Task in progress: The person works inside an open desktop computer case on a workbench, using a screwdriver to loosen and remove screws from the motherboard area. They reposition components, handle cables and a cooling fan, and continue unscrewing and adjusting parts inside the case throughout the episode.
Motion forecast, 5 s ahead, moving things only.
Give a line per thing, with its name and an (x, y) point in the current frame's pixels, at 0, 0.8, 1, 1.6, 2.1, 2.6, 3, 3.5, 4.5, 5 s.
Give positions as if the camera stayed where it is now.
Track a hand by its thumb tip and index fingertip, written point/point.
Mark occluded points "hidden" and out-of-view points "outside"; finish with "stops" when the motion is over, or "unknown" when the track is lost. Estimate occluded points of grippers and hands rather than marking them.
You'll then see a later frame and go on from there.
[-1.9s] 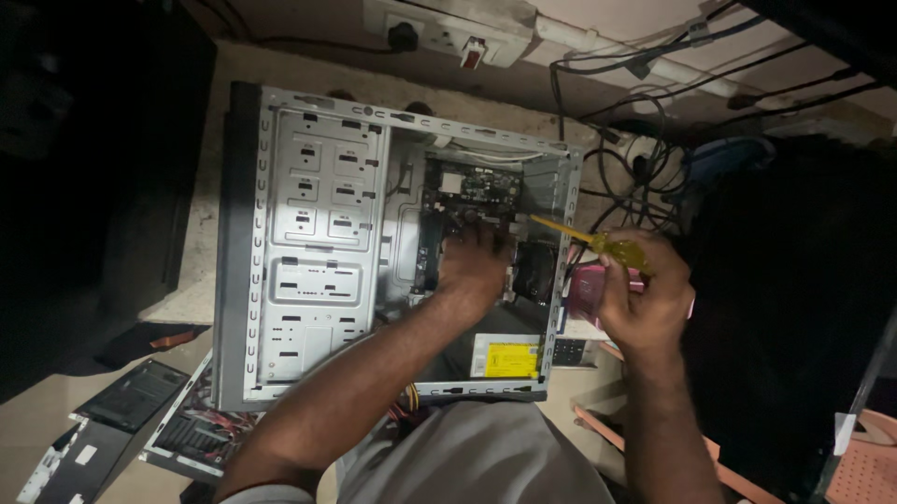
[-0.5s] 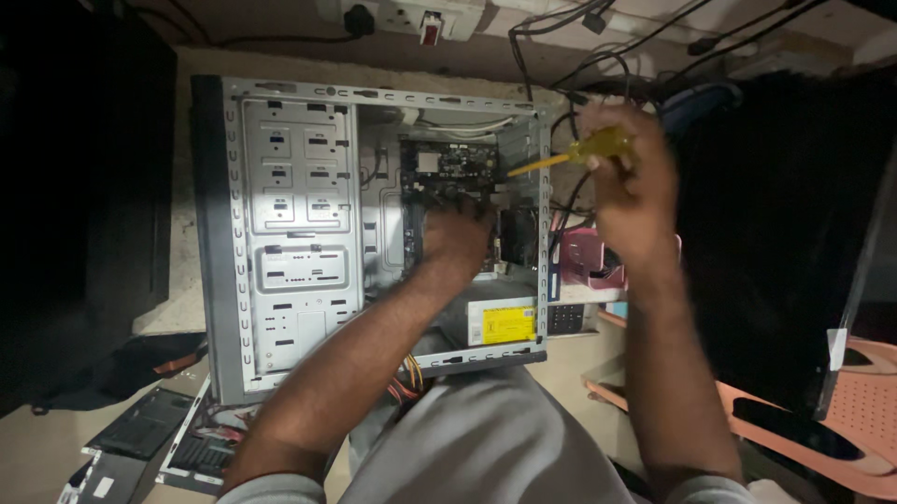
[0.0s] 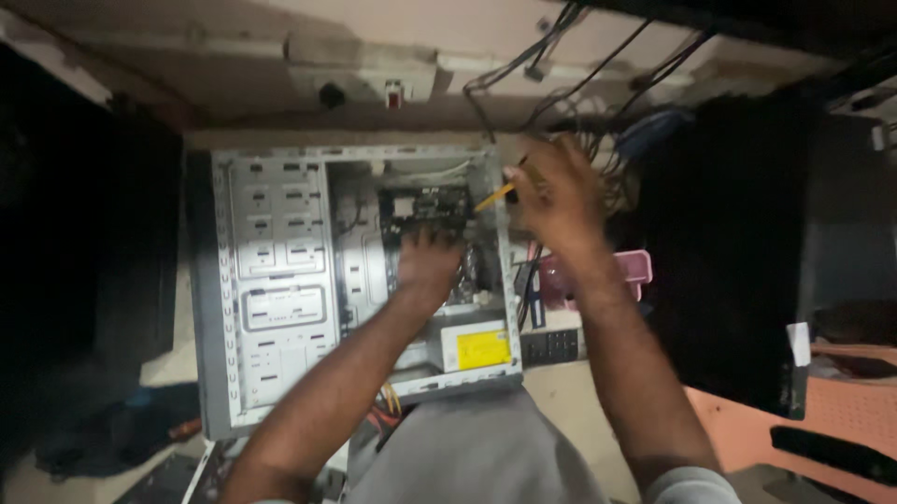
yellow screwdriver: (510, 186) (481, 153) (480, 146) (468, 161) (464, 166) (568, 238) (510, 275) (506, 245) (514, 261) (514, 261)
thin fan cable with white connector: hidden hidden hidden hidden hidden hidden hidden (408, 209) (431, 219) (437, 225)
left hand: (451, 272)/(459, 244) (412, 234)/(414, 232) (405, 236)/(407, 235) (405, 243)/(407, 242) (408, 242)/(408, 242) (408, 239)/(417, 216) (403, 251)/(406, 222) (404, 213)/(404, 204) (430, 218)/(429, 203) (439, 229)/(438, 221)
right hand: (516, 174)/(517, 143) (465, 135)/(458, 111) (465, 135)/(455, 100) (460, 144)/(461, 108) (448, 142)/(441, 104) (563, 260)/(575, 263) (512, 327)/(505, 317) (491, 308)/(486, 300) (484, 263)/(486, 242) (449, 235)/(444, 215)

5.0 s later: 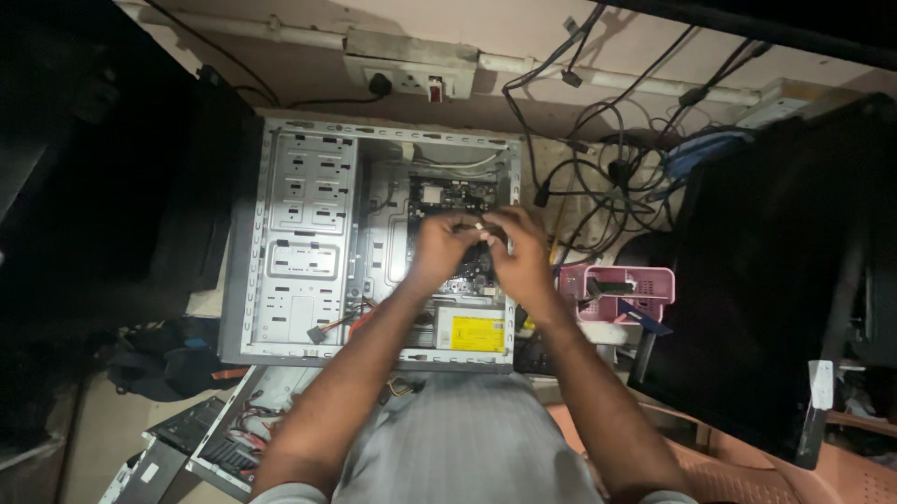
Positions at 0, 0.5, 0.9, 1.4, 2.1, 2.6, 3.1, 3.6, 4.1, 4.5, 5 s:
thin fan cable with white connector: (481, 228) (500, 227) (497, 220) (470, 241) (472, 250) (466, 246) (466, 241) hidden hidden hidden hidden
left hand: (483, 233)/(484, 226) (497, 231)/(497, 228) (499, 226)/(500, 212) (466, 215)/(467, 210) (469, 237)/(459, 237) (469, 236)/(450, 223) (471, 234)/(452, 200) (474, 221)/(460, 211) (471, 209)/(462, 201) (465, 206)/(454, 201) (479, 212)/(471, 205)
right hand: (491, 238)/(488, 217) (500, 220)/(504, 220) (499, 214)/(501, 207) (534, 290)/(539, 270) (480, 347)/(489, 322) (471, 342)/(480, 319) (470, 336)/(480, 313) (474, 319)/(483, 298) (473, 310)/(480, 291) stops

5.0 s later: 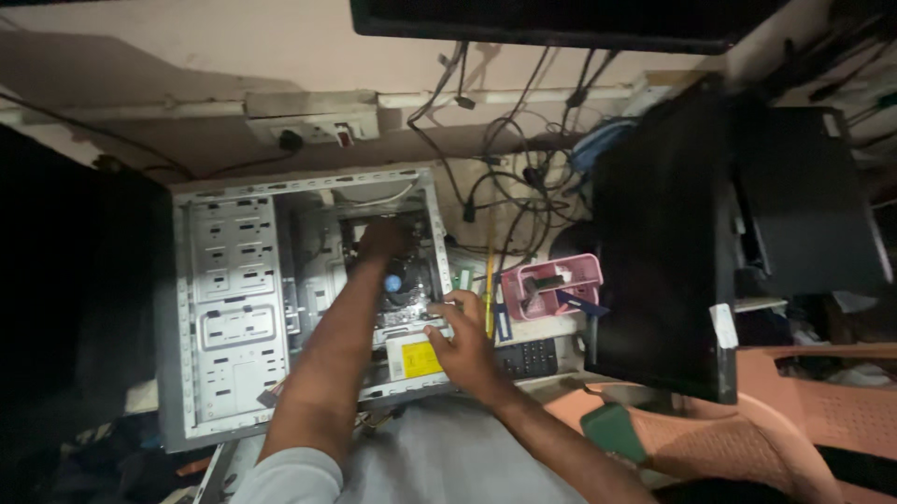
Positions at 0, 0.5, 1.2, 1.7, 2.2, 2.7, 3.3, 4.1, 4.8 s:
thin fan cable with white connector: hidden hidden hidden hidden hidden (433, 279) (453, 301) (446, 276) (457, 251)
left hand: (418, 237)/(409, 232) (413, 230)/(402, 231) (421, 231)/(399, 230) (427, 226)/(411, 232) (430, 245)/(404, 241) (431, 260)/(410, 252) (424, 294)/(419, 288) (420, 313)/(422, 305) (446, 253)/(455, 260)
right hand: (429, 331)/(432, 312) (427, 328)/(431, 309) (431, 328)/(435, 308) (439, 332)/(441, 312) (443, 340)/(446, 319) (451, 360)/(456, 341) (500, 431)/(509, 410) (550, 454)/(552, 426) (583, 458)/(567, 441)

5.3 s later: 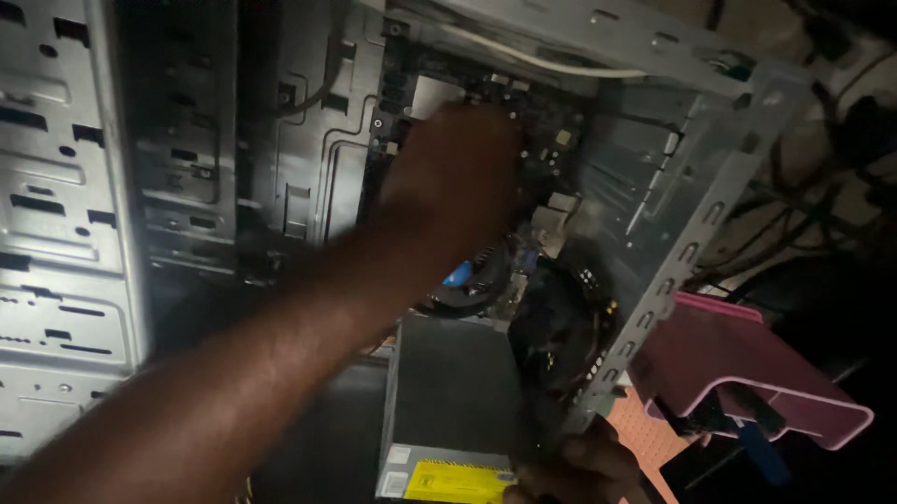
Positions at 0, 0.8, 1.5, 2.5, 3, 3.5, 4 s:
left hand: (487, 178)/(483, 169) (476, 168)/(471, 149) (476, 167)/(474, 149) (485, 165)/(480, 151) (496, 172)/(481, 152) (492, 170)/(484, 148) (491, 162)/(483, 129)
right hand: (521, 482)/(536, 471) (508, 475)/(518, 456) (507, 478)/(517, 465) stops

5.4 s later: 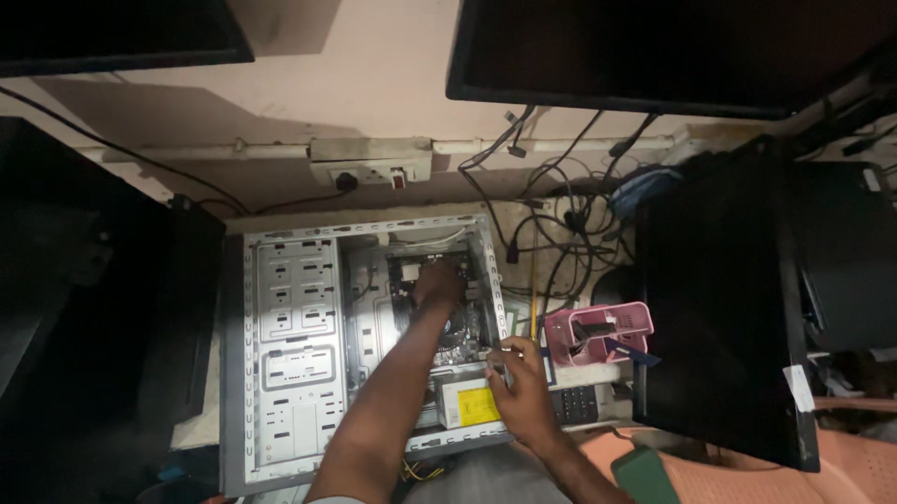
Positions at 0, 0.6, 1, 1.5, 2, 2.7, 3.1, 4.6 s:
white front-panel cable bunch: (435, 242) (435, 242) (435, 242) (435, 242) (422, 239) (405, 260) (406, 261) (396, 269)
left hand: (458, 271)/(452, 267) (455, 296)/(447, 285) (472, 298)/(459, 270) (390, 319)/(426, 294) (449, 208)/(462, 216) (417, 275)/(430, 280) (390, 281)/(402, 286) (372, 277)/(377, 271)
right hand: (490, 372)/(492, 357) (466, 373)/(468, 353) (497, 334)/(486, 303) (415, 324)/(413, 289) (461, 382)/(459, 363) (462, 365)/(457, 338) (408, 302)/(410, 287) (412, 311)/(405, 296)

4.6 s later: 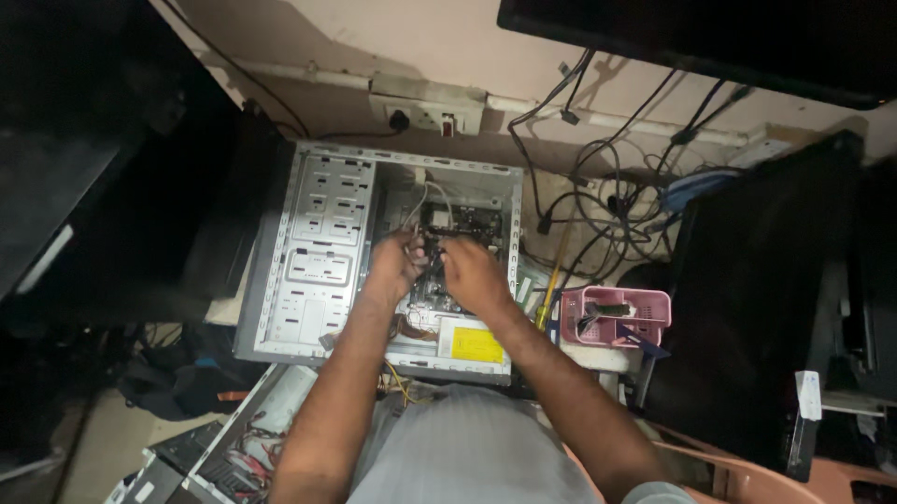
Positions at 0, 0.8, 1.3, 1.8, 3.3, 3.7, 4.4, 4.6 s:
left hand: (414, 220)/(420, 216) (457, 249)/(457, 240) (445, 229)/(453, 238) (448, 233)/(458, 238) (453, 240)/(465, 245) (448, 256)/(463, 248) (470, 270)/(471, 266) (458, 247)/(468, 255)
right hand: (443, 257)/(440, 241) (454, 240)/(455, 242) (460, 242)/(461, 227) (472, 241)/(467, 221) (471, 249)/(467, 230) (476, 243)/(471, 222) (474, 244)/(468, 230) (473, 243)/(468, 230)

